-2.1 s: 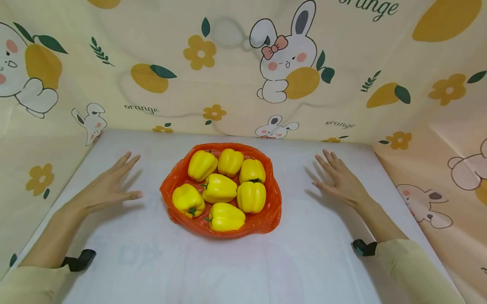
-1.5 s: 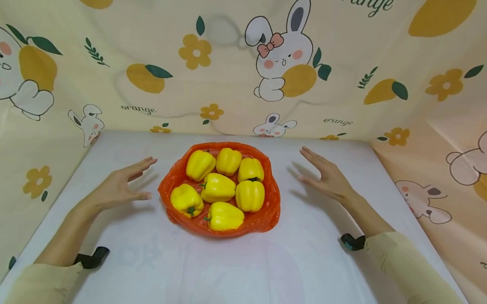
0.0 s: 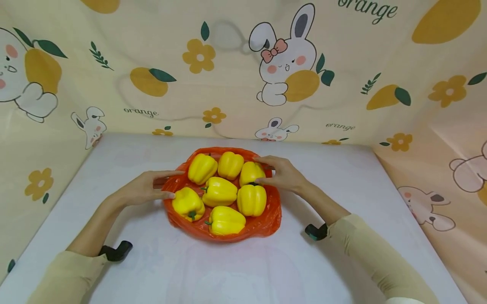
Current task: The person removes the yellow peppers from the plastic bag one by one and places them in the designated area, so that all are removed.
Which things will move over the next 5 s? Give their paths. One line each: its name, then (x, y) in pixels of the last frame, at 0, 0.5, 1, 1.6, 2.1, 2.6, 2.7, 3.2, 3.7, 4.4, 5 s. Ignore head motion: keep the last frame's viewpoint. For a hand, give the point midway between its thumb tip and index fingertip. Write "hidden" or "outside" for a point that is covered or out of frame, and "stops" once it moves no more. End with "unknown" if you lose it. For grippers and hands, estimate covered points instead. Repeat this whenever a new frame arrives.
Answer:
yellow bell pepper: (252, 174) (253, 172) (259, 165) (269, 156) (278, 150) (283, 145) (285, 145) (287, 146) stops
right hand: (259, 171) (257, 170) (262, 162) (271, 154) (283, 146) (289, 141) (289, 140) (291, 140) (295, 138) (299, 139) (298, 144)

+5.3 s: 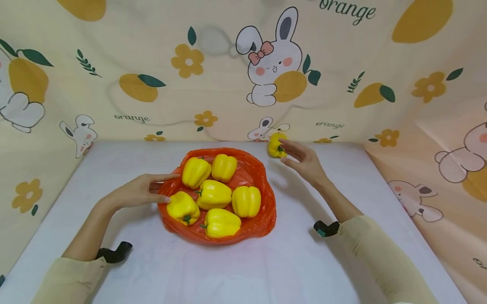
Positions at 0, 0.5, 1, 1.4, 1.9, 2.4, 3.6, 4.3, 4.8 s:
yellow bell pepper: (246, 202) (246, 202) (246, 202) (246, 202) (245, 200) (246, 197) (272, 158) (290, 145) (300, 139)
right hand: (285, 150) (274, 168) (262, 186) (252, 195) (247, 199) (248, 196) (278, 155) (297, 141) (308, 134)

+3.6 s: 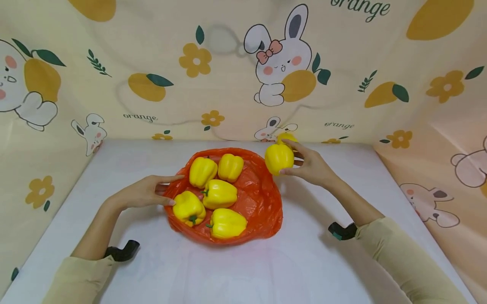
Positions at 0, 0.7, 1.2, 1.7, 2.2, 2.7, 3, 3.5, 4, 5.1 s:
yellow bell pepper: (279, 159) (298, 145) (307, 139) (310, 141) (307, 144) stops
right hand: (285, 156) (305, 142) (316, 135) (319, 136) (315, 140) (315, 142) (314, 142) (316, 141) (300, 141) (253, 163)

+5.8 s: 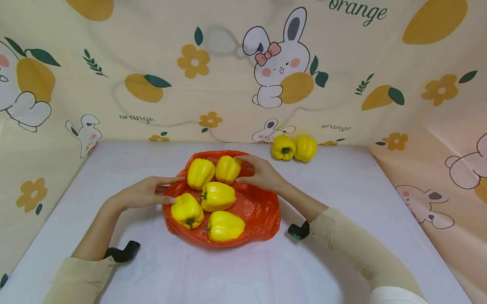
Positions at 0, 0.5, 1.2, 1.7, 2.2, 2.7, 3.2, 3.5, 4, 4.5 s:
yellow bell pepper: (228, 169) (228, 168) (231, 167) (240, 162) (258, 154) (280, 147) (299, 143) (310, 141) (322, 142) (330, 145)
right hand: (240, 169) (234, 168) (235, 166) (246, 159) (264, 151) (287, 144) (307, 140) (318, 139) (330, 139) (337, 142)

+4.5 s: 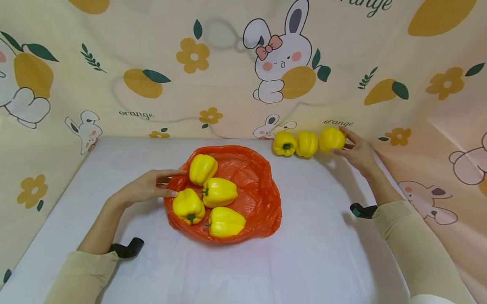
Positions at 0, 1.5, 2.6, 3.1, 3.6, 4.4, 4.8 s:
right hand: (339, 137) (333, 140) (284, 156) (258, 171) (238, 182) (225, 190) (225, 192)

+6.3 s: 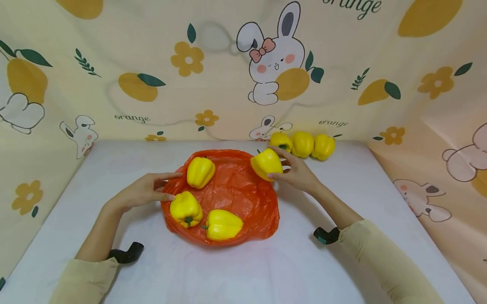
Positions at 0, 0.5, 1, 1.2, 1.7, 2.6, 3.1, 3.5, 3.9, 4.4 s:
yellow bell pepper: (266, 165) (278, 162) (283, 164) stops
right hand: (273, 160) (284, 158) (289, 159) (289, 158) (288, 157) (284, 162) (268, 172) (251, 192) (237, 209) (226, 225)

